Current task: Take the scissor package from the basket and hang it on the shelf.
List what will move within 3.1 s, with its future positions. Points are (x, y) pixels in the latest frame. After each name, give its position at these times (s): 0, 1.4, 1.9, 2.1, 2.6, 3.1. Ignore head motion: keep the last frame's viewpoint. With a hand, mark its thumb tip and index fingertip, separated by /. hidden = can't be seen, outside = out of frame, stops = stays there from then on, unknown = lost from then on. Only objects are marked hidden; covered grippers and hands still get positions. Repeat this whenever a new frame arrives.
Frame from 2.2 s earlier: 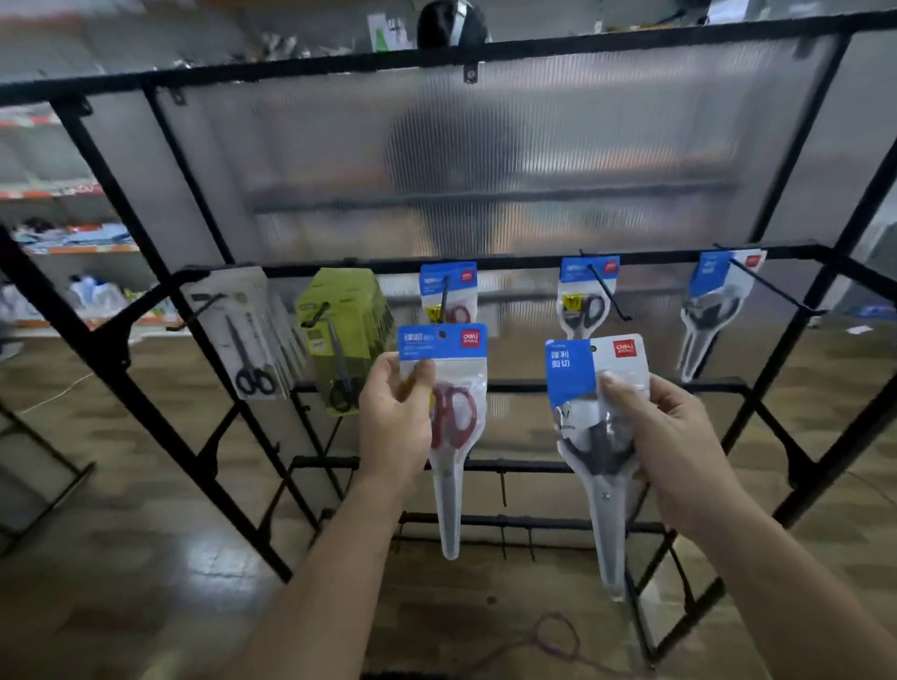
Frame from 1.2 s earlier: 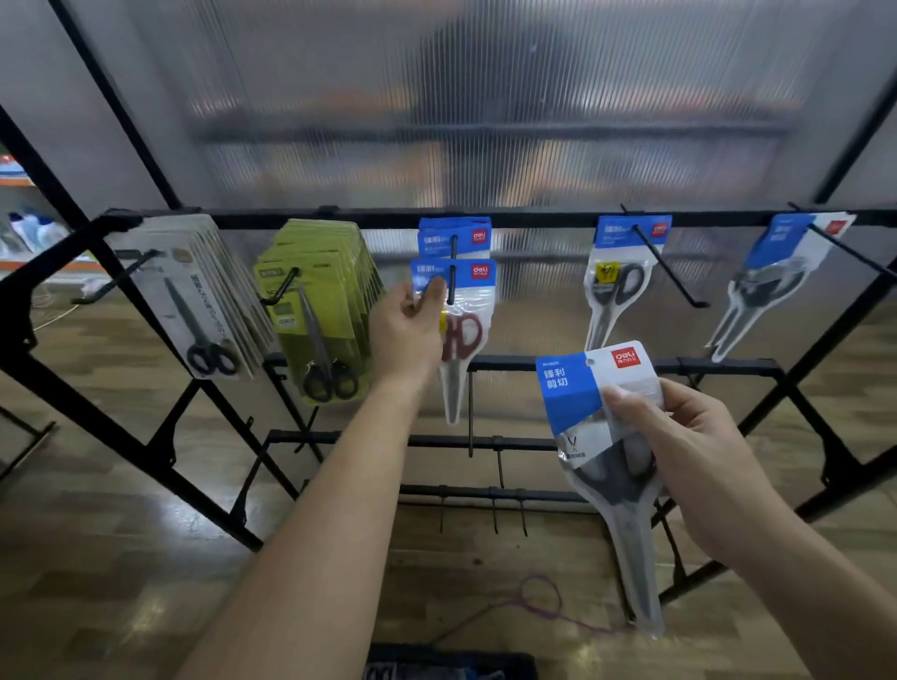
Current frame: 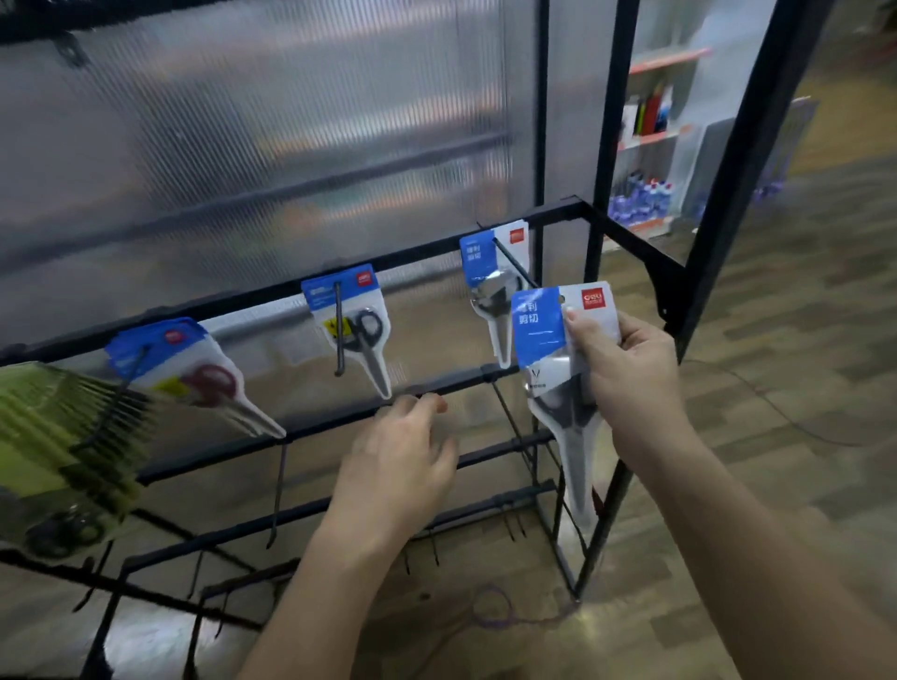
large scissors pack with blue-white header: (563, 381) (478, 311) (478, 311) (478, 311) (478, 311) hidden
left hand: (453, 425)/(449, 395) (233, 640)/(230, 585) outside outside outside outside
right hand: (574, 309)/(559, 326) (315, 607)/(330, 524) outside outside outside outside

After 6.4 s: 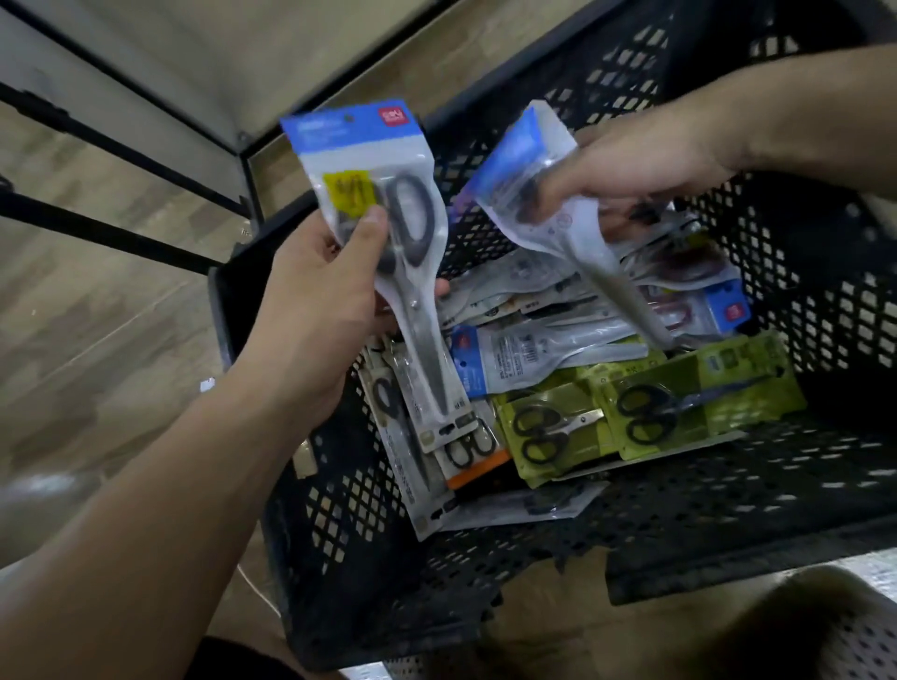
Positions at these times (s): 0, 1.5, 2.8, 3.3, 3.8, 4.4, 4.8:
black-handled scissors pack with blue header: (392, 245) (322, 301) hidden hidden hidden hidden hidden
red-handled scissors pack with yellow sticker: (561, 210) (492, 252) hidden hidden hidden hidden hidden
left hand: (378, 213)/(402, 219) (311, 301)/(281, 260) unknown
right hand: (531, 220)/(564, 253) (467, 236)/(446, 209) unknown

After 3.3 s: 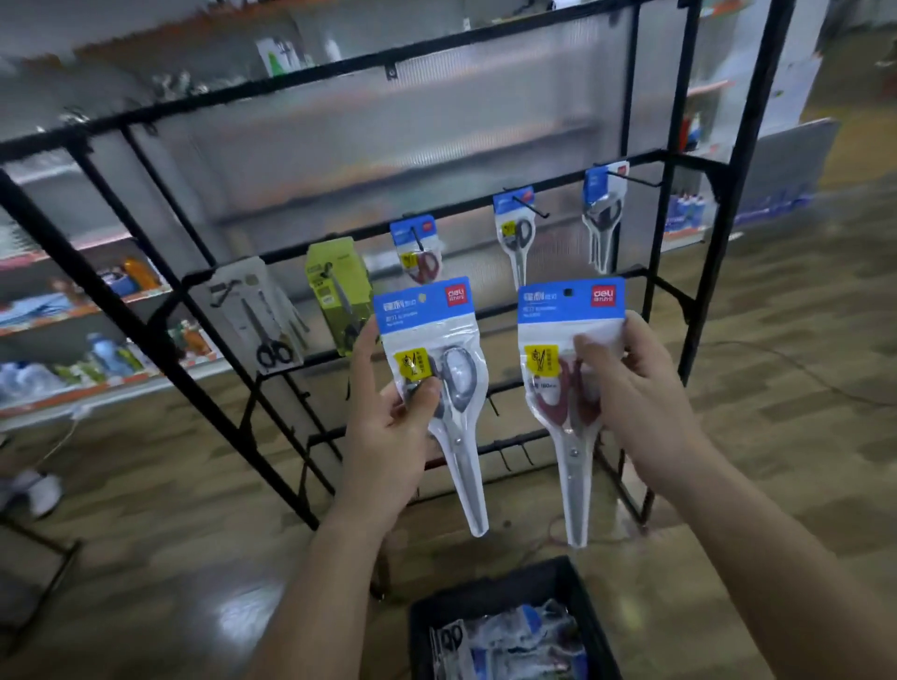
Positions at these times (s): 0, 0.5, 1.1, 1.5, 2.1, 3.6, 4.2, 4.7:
black-handled scissors pack with blue header: (443, 386) (426, 364) (452, 307) (467, 293) (464, 285) (432, 284) (423, 265) (423, 265)
red-handled scissors pack with yellow sticker: (569, 386) (564, 372) (551, 304) (551, 276) (550, 267) (519, 240) stops
left hand: (435, 386)/(397, 314) (416, 356)/(370, 294) (424, 265)/(426, 272) (447, 262)/(449, 260) (444, 250)/(440, 257) (412, 251)/(408, 259) (448, 330)/(436, 325) (416, 517)/(406, 475)
right hand: (582, 335)/(573, 330) (567, 316)/(558, 311) (554, 251)/(544, 254) (559, 225)/(554, 233) (555, 216)/(554, 222) (511, 268)/(509, 258) (519, 320)/(517, 306) (478, 494)/(482, 450)

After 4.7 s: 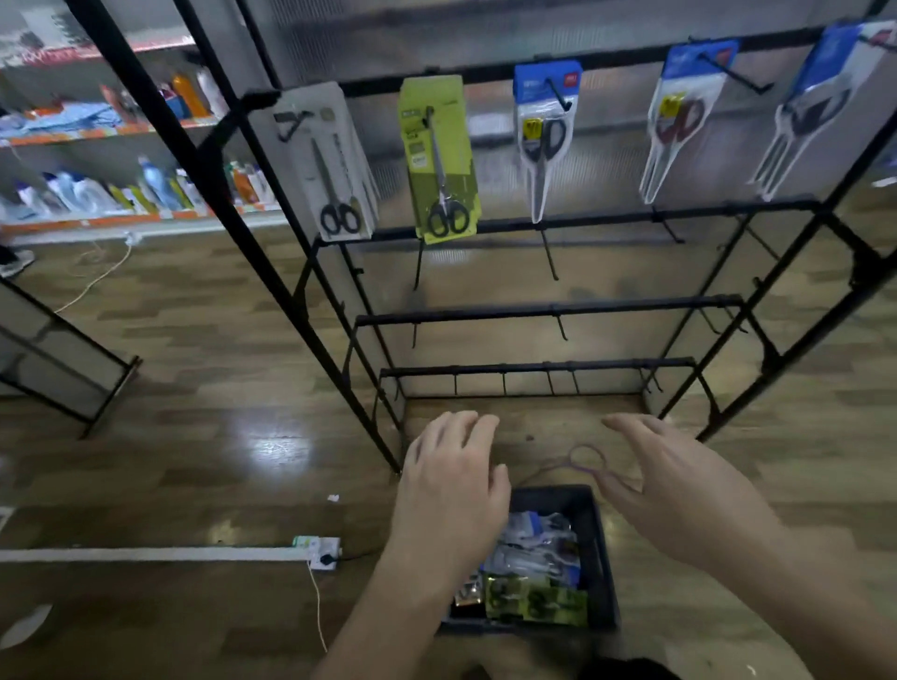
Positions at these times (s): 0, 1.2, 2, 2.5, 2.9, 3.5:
left hand: (503, 456)/(496, 405) (523, 490)/(526, 448) (496, 563)/(494, 543) (492, 586)/(493, 571) (504, 574)/(506, 555) (495, 587)/(497, 568)
right hand: (590, 453)/(598, 398) (593, 527)/(605, 496) (521, 562)/(526, 538) (524, 582)/(520, 567) (527, 594)/(525, 588) (532, 594)/(529, 589)

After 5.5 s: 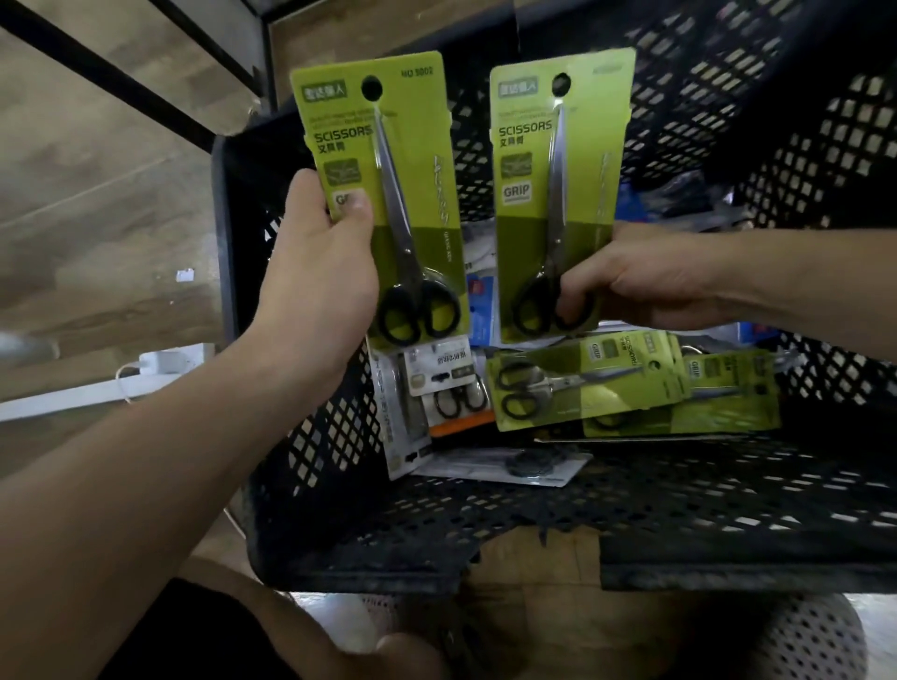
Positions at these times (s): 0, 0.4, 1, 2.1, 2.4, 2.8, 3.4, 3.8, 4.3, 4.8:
green carded scissors pack: (392, 203) (382, 209) outside hidden hidden hidden hidden hidden hidden hidden
green carded scissors pack: (558, 196) (524, 207) outside hidden hidden hidden hidden hidden hidden hidden
left hand: (356, 182)/(380, 183) (355, 180)/(375, 190) outside/(238, 31) unknown
right hand: (568, 316)/(542, 292) (537, 317)/(514, 289) (639, 255)/(635, 204) unknown

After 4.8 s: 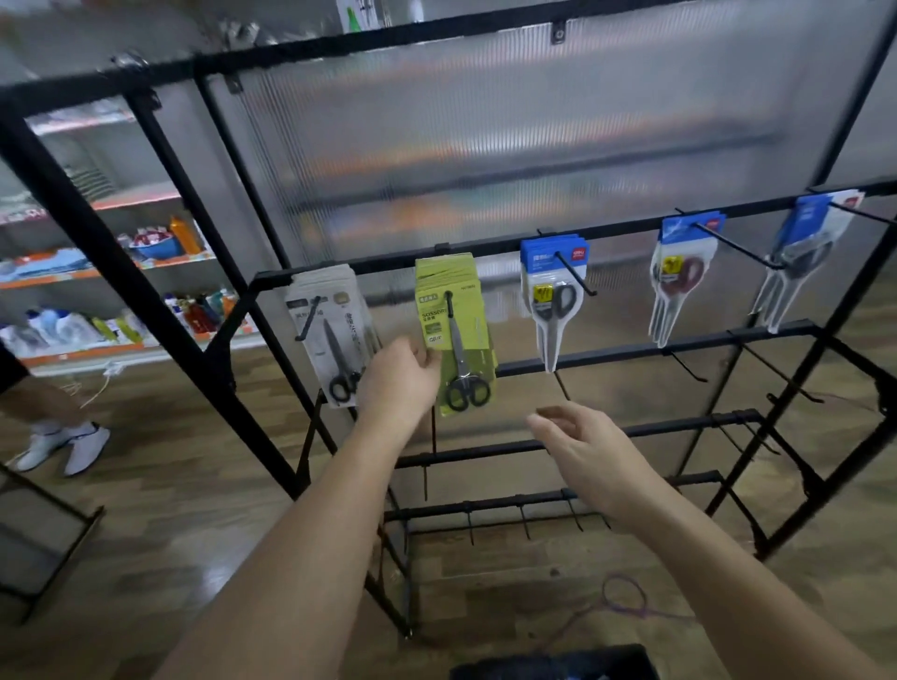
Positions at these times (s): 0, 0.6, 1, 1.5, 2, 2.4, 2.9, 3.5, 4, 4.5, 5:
left hand: (436, 346)/(423, 360) (553, 546)/(533, 484) (519, 655)/(503, 569) outside/(575, 637) outside/(653, 655) outside/(575, 658) outside outside outside outside outside
right hand: (530, 412)/(531, 405) (655, 562)/(654, 464) outside/(641, 586) outside/(712, 639) outside/(749, 640) outside/(678, 679) outside outside outside outside outside

